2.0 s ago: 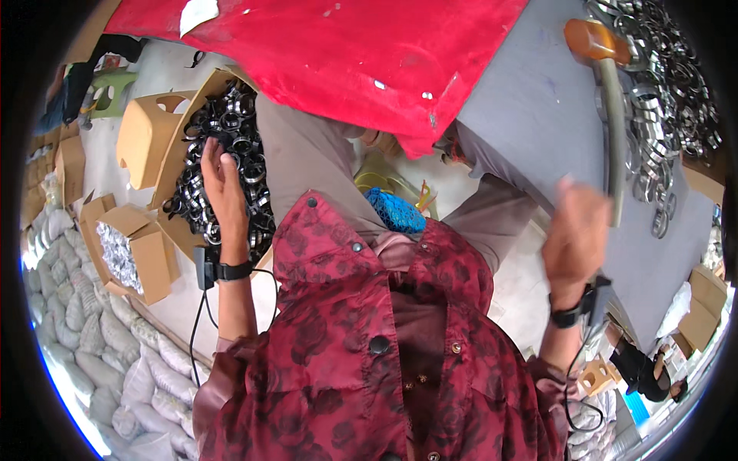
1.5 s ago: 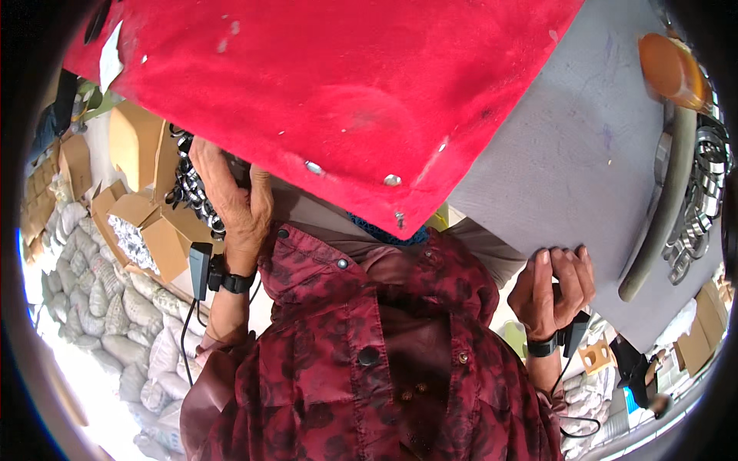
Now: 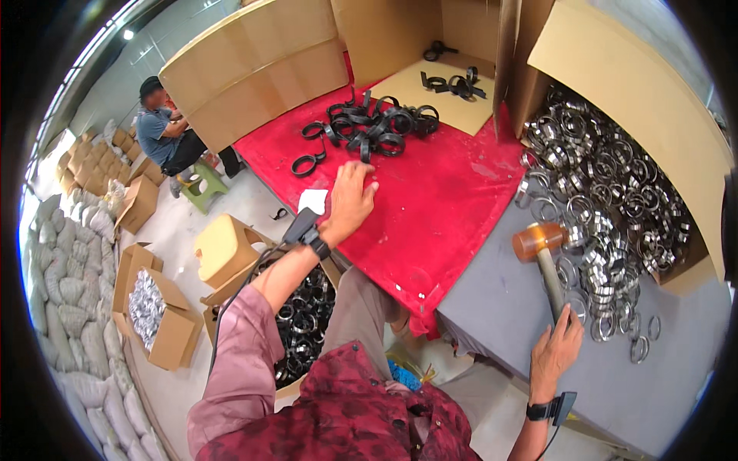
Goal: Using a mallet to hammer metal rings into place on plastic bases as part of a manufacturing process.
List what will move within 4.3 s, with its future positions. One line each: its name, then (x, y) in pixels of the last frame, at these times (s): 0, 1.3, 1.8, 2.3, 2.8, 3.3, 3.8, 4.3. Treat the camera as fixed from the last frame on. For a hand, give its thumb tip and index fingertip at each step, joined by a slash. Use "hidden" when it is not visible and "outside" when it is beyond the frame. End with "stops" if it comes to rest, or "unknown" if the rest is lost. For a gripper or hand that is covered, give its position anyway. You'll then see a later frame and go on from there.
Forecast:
black plastic ring base: hidden (439, 232) (424, 238) (420, 284) (416, 260) (419, 283) (425, 315) (413, 308)
shiny metal ring: hidden hidden hidden (540, 194) (464, 284) (435, 324) (421, 347) (427, 337)
left hand: (373, 186)/(372, 169) (413, 242)/(418, 221) (412, 255)/(410, 255) (402, 300)/(411, 300) (415, 287)/(424, 276) (416, 326)/(419, 297) (412, 334)/(425, 324) (411, 351)/(412, 322)
right hand: (551, 330)/(571, 303) (558, 330)/(575, 306) (550, 334)/(563, 310) (533, 193)/(541, 190) (488, 292)/(480, 279) (440, 342)/(458, 297) (409, 368)/(433, 321) (412, 351)/(442, 319)

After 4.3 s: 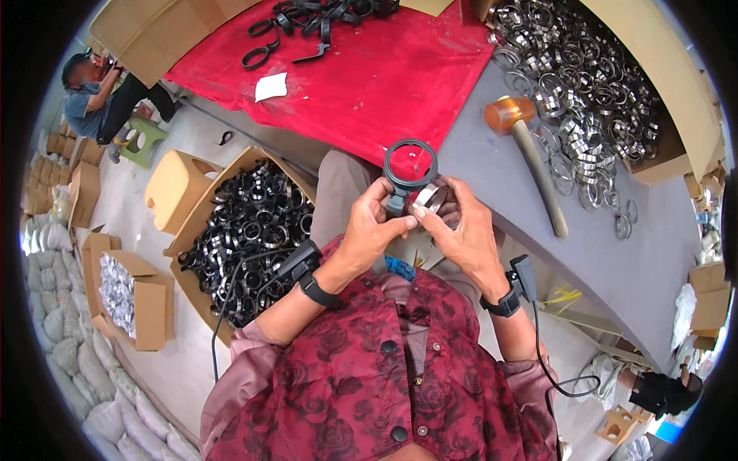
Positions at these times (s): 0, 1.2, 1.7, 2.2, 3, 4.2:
black plastic ring base: (409, 167) (391, 221) (386, 235) (386, 237) (389, 223) (402, 153)
shiny metal ring: (430, 198) (398, 222) (390, 235) (390, 238) (390, 223) (403, 150)
left hand: (416, 217)/(409, 185) (374, 246)/(381, 219) (366, 255)/(382, 229) (363, 256)/(381, 232) (368, 228)/(372, 231) (389, 174)/(379, 169)
right hand: (419, 214)/(440, 179) (399, 249)/(409, 193) (392, 266)/(394, 203) (393, 268)/(392, 208) (393, 257)/(399, 193) (538, 178)/(546, 155)

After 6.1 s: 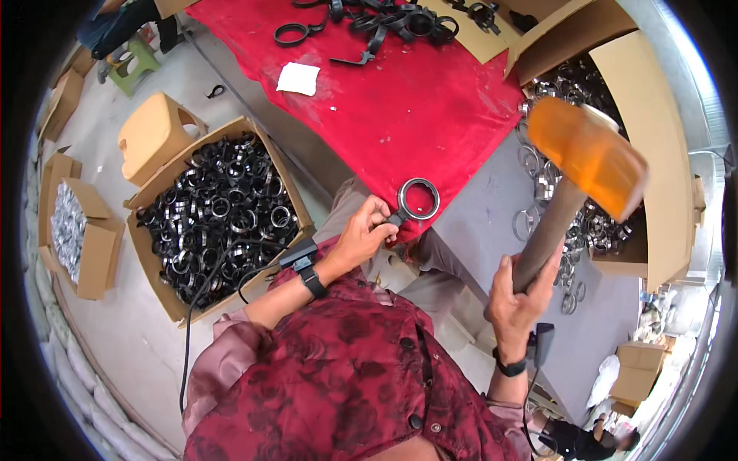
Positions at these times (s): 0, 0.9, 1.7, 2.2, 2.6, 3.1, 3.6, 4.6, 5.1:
orange-headed mallet: (565, 202) (463, 264) (484, 214) (502, 220) (520, 217) stops
black plastic ring base: (417, 201) (414, 200) (415, 199) (395, 199) hidden hidden hidden hidden hidden
shiny metal ring: (419, 198) (415, 198) (416, 197) (398, 198) hidden hidden hidden hidden hidden
shiny metal ring: (525, 225) (525, 225) (525, 225) (525, 225) (525, 225) (518, 230) (475, 237) (474, 218) (450, 229)
black plastic ring base: (374, 44) (374, 44) (374, 44) (374, 44) (374, 44) (374, 44) (374, 44) (418, 114) (431, 219)
left hand: (392, 227)/(386, 215) (391, 229)/(385, 217) (392, 227)/(387, 215) (370, 222)/(366, 211) (228, 190)/(224, 181) (373, 203)/(377, 191) (462, 217)/(462, 219) (391, 113)/(392, 110) (402, 201)/(415, 200)
right hand: (503, 265)/(553, 232) (446, 307)/(471, 272) (467, 281)/(498, 237) (476, 278)/(510, 243) (510, 238)/(517, 229) (527, 244)/(520, 244) (479, 256)/(485, 230) (452, 238)/(490, 206) (437, 255)/(475, 206)

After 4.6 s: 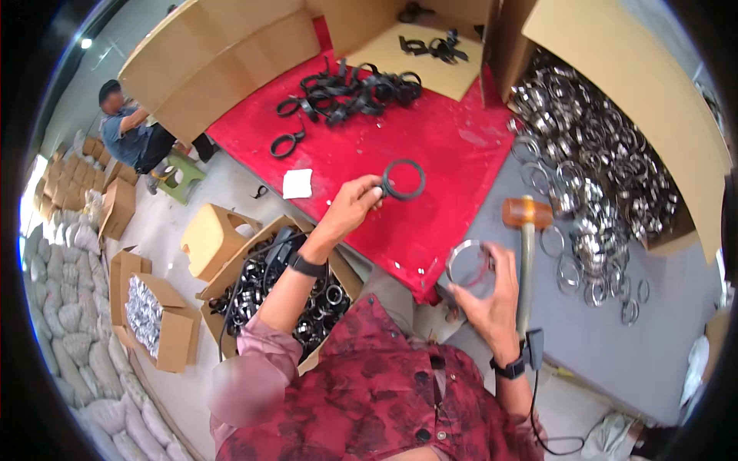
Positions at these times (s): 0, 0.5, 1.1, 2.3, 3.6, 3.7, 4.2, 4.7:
shiny metal ring: (469, 264) (425, 284) (411, 291) (418, 285) (434, 277) (435, 275) (435, 268) (437, 254)
black plastic ring base: (401, 180) (422, 278) (408, 288) (416, 286) (432, 281) (433, 279) (432, 273) (433, 260)
left hand: (378, 187)/(381, 184) (393, 267)/(414, 261) (383, 274)/(406, 270) (400, 273)/(403, 278) (413, 276)/(418, 278) (415, 275)/(421, 277) (416, 277)/(420, 265) (414, 282)/(408, 271)
right hand: (455, 288)/(485, 246) (427, 309)/(445, 258) (416, 317)/(430, 275) (411, 312)/(437, 260) (449, 285)/(454, 260) (445, 284)/(453, 261) (439, 287)/(455, 253) (528, 275)/(545, 248)

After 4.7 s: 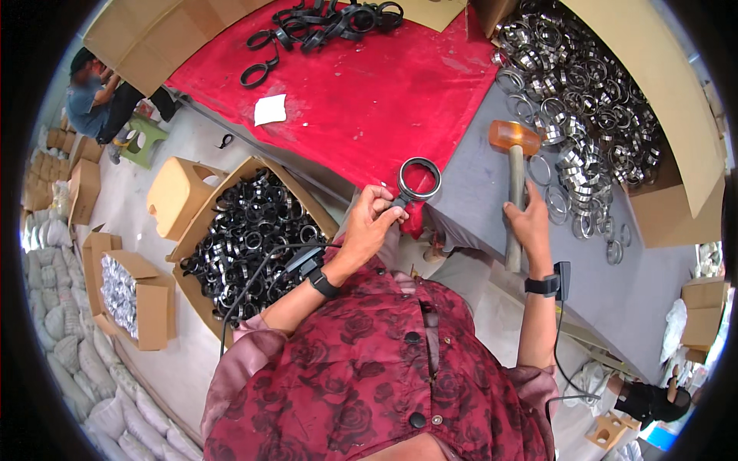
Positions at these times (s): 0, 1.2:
orange-headed mallet: (517, 167) (434, 209)
black plastic ring base: (417, 181) (410, 194)
left hand: (397, 209)/(390, 198) (398, 219)/(402, 222)
right hand: (513, 201)/(529, 175) (452, 275)/(450, 225)

